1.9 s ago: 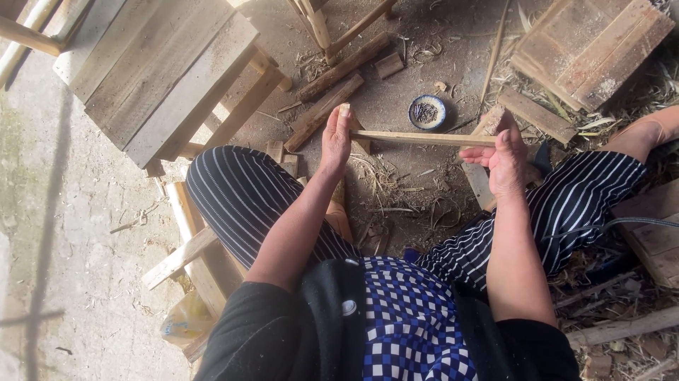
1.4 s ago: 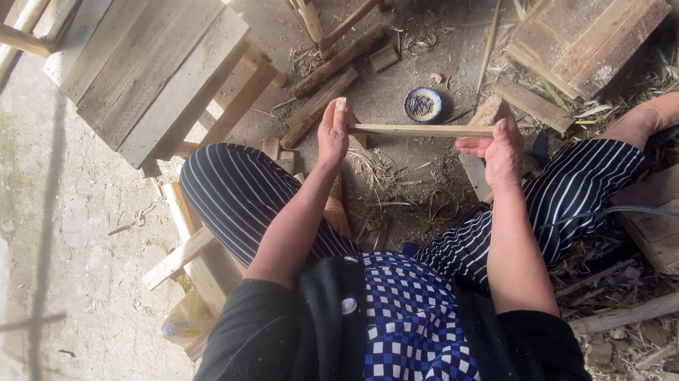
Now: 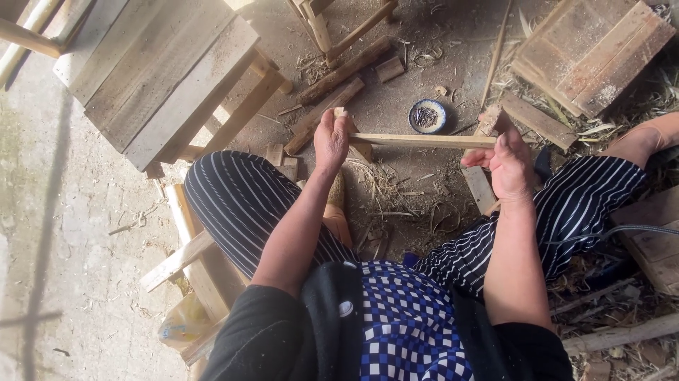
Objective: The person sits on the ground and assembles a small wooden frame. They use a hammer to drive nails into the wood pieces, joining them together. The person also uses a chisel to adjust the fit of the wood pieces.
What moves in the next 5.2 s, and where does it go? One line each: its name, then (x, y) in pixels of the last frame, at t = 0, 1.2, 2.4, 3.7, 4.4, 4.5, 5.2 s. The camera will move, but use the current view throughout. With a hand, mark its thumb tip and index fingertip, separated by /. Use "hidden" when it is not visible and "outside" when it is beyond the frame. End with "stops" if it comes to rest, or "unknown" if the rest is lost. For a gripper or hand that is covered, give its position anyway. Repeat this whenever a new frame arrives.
U-shaped wooden frame: (422, 141) (412, 137) (409, 127) (435, 132) (446, 115) (449, 114) (450, 119)
left hand: (346, 112)/(344, 110) (335, 123)/(340, 126) (369, 175)/(364, 175) (356, 118)/(367, 112) (364, 121)/(372, 113) (366, 122)/(374, 111) (367, 118)/(376, 108)
right hand: (502, 137)/(494, 113) (483, 122)/(472, 131) (449, 167)/(465, 127) (467, 150)/(488, 129) (487, 132)/(486, 150) (489, 137)/(501, 133) (487, 131)/(523, 111)

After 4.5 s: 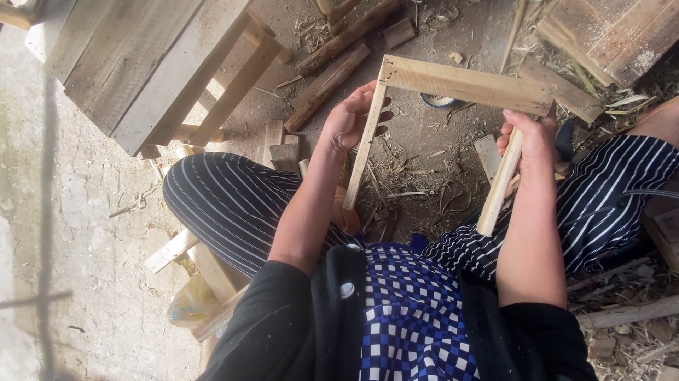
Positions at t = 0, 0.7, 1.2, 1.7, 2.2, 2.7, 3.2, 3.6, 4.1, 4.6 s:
U-shaped wooden frame: (465, 85) (466, 92) (468, 100) (463, 99) (468, 107) (458, 103) (440, 103) (453, 90) (471, 78) (442, 95)
left hand: (372, 96)/(380, 83) (373, 92)/(383, 80) (372, 89)/(374, 62) (373, 87)/(380, 66) (379, 99)/(383, 67) (369, 91)/(374, 71) (361, 90)/(363, 77) (352, 90)/(365, 94) (354, 105)/(366, 109) (357, 134)/(352, 119)
right hand: (507, 111)/(521, 106) (507, 105)/(550, 80) (507, 120)/(555, 73) (502, 121)/(539, 83) (504, 114)/(572, 72) (494, 119)/(552, 74) (475, 122)/(515, 86) (482, 119)/(521, 93) (495, 113)/(545, 97) (465, 129)/(507, 111)

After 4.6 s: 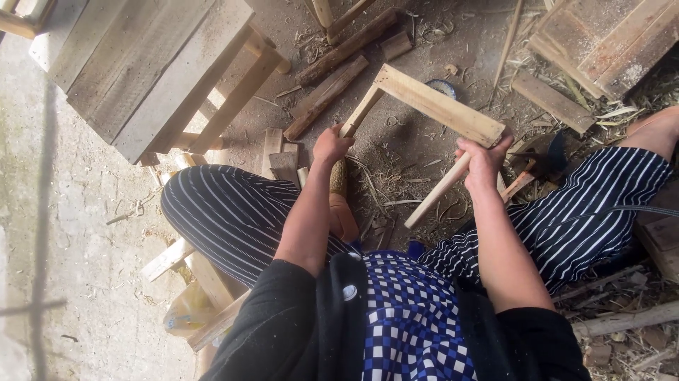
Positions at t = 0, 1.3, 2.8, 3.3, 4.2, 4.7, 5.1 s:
U-shaped wooden frame: (438, 106) (429, 129) (436, 118) stops
claw hammer with black grip: (513, 188) (513, 188) (506, 200) (516, 194) (497, 178) (486, 163) (491, 163)
blue-rimmed bowl of nails: (440, 91) (470, 85) (529, 112) stops
left hand: (355, 143)/(350, 128) (353, 138)/(353, 129) (440, 181)/(435, 167) (430, 177)/(433, 172) (420, 178)/(418, 178) stops
right hand: (461, 139)/(501, 122) (451, 113)/(459, 105) (493, 194)/(515, 192) (505, 179)/(504, 181) (486, 176)/(489, 160) (480, 163)/(480, 164) (485, 163)/(488, 158)

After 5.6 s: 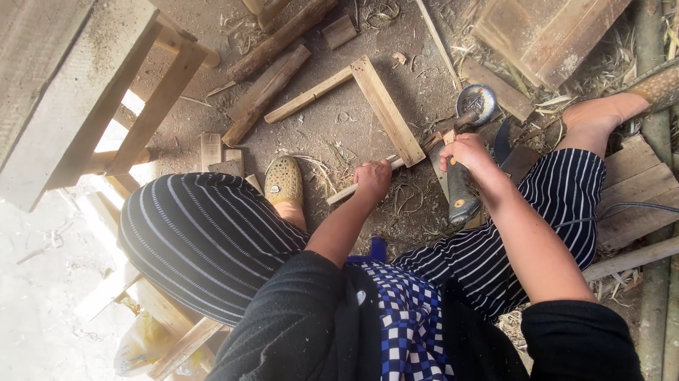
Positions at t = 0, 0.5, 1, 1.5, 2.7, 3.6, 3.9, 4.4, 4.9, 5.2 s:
U-shaped wooden frame: (387, 110) (387, 111) (388, 111) (388, 110) (386, 111) (385, 108) (386, 109) (386, 109) (436, 131) (424, 122)
claw hammer with black grip: (456, 167) (464, 159) (443, 176) (463, 172) (443, 186) (432, 165) (466, 172) (455, 186) (469, 193) (472, 197)
left hand: (381, 173)/(377, 175) (379, 176)/(376, 177) (379, 175)/(376, 175) (381, 175)/(378, 176) (381, 175)/(379, 176) (379, 177)/(376, 176) (380, 176)/(377, 177) (381, 173)/(379, 174) (400, 185)/(399, 188) (362, 144)/(362, 143)
right hand: (442, 160)/(442, 165) (447, 144)/(450, 146) (437, 160)/(441, 154) (447, 151)/(447, 145) (438, 172)/(442, 159) (430, 155)/(424, 149) (452, 160)/(443, 153) (448, 169)/(448, 162) (454, 181)/(485, 133) (455, 188)/(479, 134)

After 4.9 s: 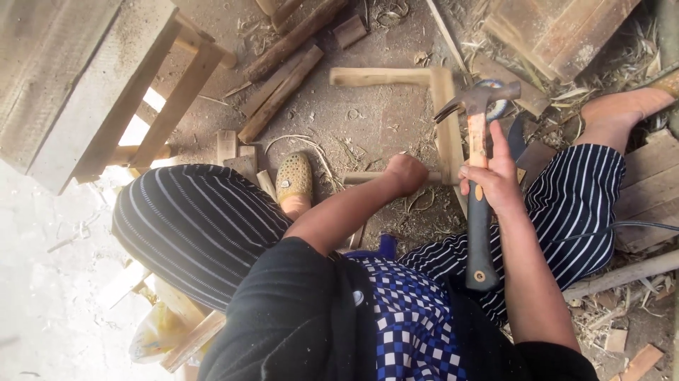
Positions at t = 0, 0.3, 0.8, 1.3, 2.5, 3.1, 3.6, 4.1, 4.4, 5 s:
U-shaped wooden frame: (447, 125) (435, 118) (421, 104) (423, 107) (420, 108) (420, 105) stops
claw hammer with black grip: (478, 182) (480, 184) (420, 156) (412, 149) (410, 152) (411, 146) (426, 147) (423, 142) (421, 146) (416, 139)
left hand: (411, 180)/(409, 183) (373, 141)/(374, 139) (351, 106)/(358, 91) (368, 110)/(361, 106) (362, 108)/(361, 104) stops
right hand: (463, 170)/(495, 121) (463, 175)/(486, 119) (405, 158)/(394, 121) (398, 154)/(382, 122) (402, 153)/(385, 125) (401, 150)/(385, 121) (405, 146)/(398, 115) (402, 138)/(402, 110) (398, 142)/(397, 112) (394, 138)/(391, 108)

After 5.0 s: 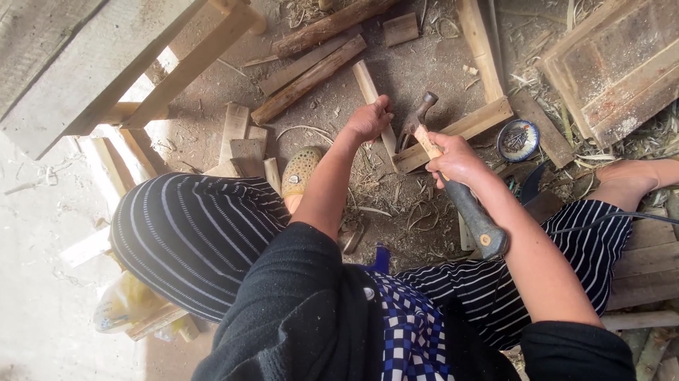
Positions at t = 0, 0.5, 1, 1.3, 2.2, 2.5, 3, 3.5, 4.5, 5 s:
claw hammer with black grip: (449, 175) (451, 170) (455, 163) (454, 159) (429, 192) (435, 185) (436, 180) (434, 190) (431, 194) (426, 185)
right hand: (428, 168)/(429, 134) (430, 163)/(428, 133) (434, 155)/(430, 130) (434, 152)/(430, 128) (419, 189)/(422, 156) (421, 180)/(420, 147) (422, 174)/(419, 139) (423, 187)/(422, 153) (421, 188)/(407, 152) (460, 263)/(448, 215)

